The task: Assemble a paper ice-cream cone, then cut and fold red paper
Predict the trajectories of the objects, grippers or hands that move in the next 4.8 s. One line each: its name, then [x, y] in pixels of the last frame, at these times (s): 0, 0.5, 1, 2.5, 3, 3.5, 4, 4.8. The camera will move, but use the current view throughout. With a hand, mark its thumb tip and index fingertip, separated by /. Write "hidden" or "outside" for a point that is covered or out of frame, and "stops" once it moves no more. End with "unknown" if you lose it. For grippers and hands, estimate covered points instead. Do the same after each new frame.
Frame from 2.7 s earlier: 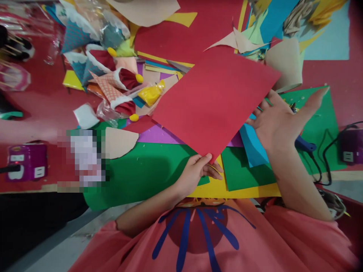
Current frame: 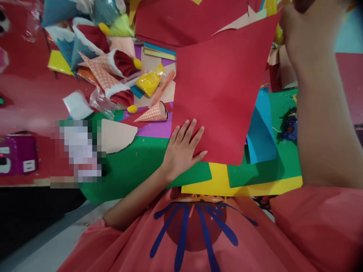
red paper sheet: [217, 94] [217, 97] [211, 101] [211, 101] [210, 107] [211, 103] [210, 100] [211, 96]
scissors with red and yellow handles: hidden [243, 35] [267, 27] [230, 57] stops
left hand: [206, 150]/[204, 128] [207, 149]/[204, 126] [208, 146]/[205, 123] [185, 159]/[196, 149] [181, 149]/[189, 146] [181, 128]/[173, 135] [200, 137]/[201, 113] [207, 135]/[208, 115]

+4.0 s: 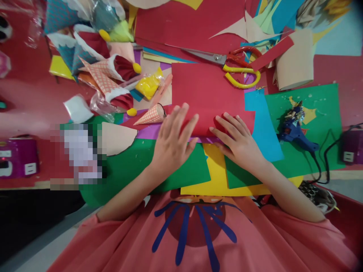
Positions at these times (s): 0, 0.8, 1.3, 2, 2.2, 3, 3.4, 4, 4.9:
left hand: [198, 140]/[199, 116] [206, 137]/[206, 118] [207, 137]/[206, 117] [206, 137]/[206, 117] [206, 137]/[207, 118] [206, 137]/[207, 118] [206, 138]/[206, 118] [208, 153]/[209, 131] [199, 131]/[203, 121]
right hand: [217, 142]/[207, 129] [214, 133]/[208, 122] [212, 134]/[207, 121] [210, 134]/[207, 119] [211, 133]/[212, 112] stops

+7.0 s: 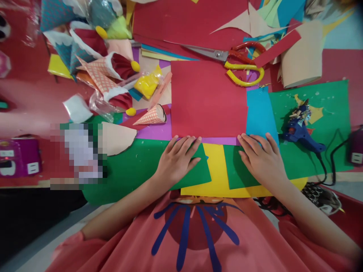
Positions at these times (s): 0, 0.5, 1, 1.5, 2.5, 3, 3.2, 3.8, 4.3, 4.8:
red paper sheet: [209, 99] [209, 99] [209, 99] [209, 99] [208, 100] [203, 94] [182, 90] [212, 94] [213, 91] [233, 108]
scissors with red and yellow handles: [228, 58] [228, 58] [228, 58] [228, 58] [227, 49] [311, 68] [290, 103] [280, 131] [265, 135] [272, 141]
left hand: [199, 157]/[201, 139] [183, 157]/[182, 138] [179, 157]/[179, 138] [186, 157]/[190, 152] [203, 126]/[212, 125] [199, 131]/[200, 119] [182, 126]/[175, 113] [187, 115]/[187, 110] [188, 100]/[184, 87] [195, 104]/[174, 79]
right hand: [242, 151]/[238, 137] [242, 153]/[239, 135] [245, 153]/[243, 137] [246, 122]/[252, 114] [232, 62]/[229, 44] [321, 58]/[286, 61] [326, 98]/[267, 94] [290, 128]/[260, 124] [270, 129]/[249, 129] [251, 128]/[258, 121]

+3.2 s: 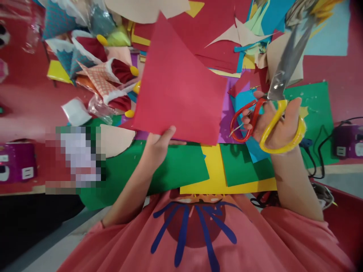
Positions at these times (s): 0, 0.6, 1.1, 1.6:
red paper sheet: [179, 92] [206, 95] [207, 92] [226, 107]
scissors with red and yellow handles: [274, 100] [268, 126] [256, 131] [262, 136]
left hand: [180, 125]/[173, 114] [184, 115]/[184, 110] [185, 101]/[180, 89] [191, 105]/[171, 82]
right hand: [303, 95]/[256, 94] [277, 123]/[252, 122] [260, 125]/[242, 127] [244, 125]/[250, 119]

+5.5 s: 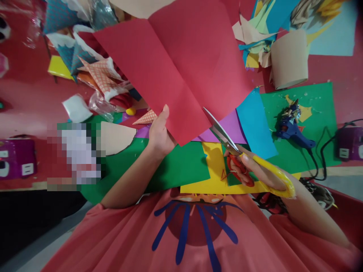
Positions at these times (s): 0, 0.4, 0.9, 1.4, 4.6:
red paper sheet: [179, 68] [178, 68] [179, 68] [177, 68] [198, 90]
scissors with red and yellow handles: [238, 154] [238, 153] [238, 153] [237, 153] [246, 159]
left hand: [166, 105]/[175, 96] [165, 105]/[173, 95] [164, 107]/[172, 94] [164, 106]/[171, 95] [165, 113]/[169, 102]
right hand: [238, 156]/[232, 165] [238, 155]/[226, 157] [237, 155]/[224, 157] [237, 156]/[225, 158] [248, 169]/[231, 164]

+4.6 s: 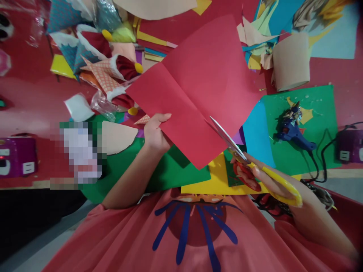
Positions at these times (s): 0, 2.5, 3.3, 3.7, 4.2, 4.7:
red paper sheet: [200, 91] hidden hidden hidden hidden [218, 116]
scissors with red and yellow handles: [247, 160] [237, 160] [236, 158] [234, 157] [233, 157] [237, 154]
right hand: [249, 170]/[232, 165] [234, 168]/[226, 165] [234, 163]/[224, 168] [232, 163]/[224, 166] [230, 161]/[225, 166] [239, 156]/[236, 169]

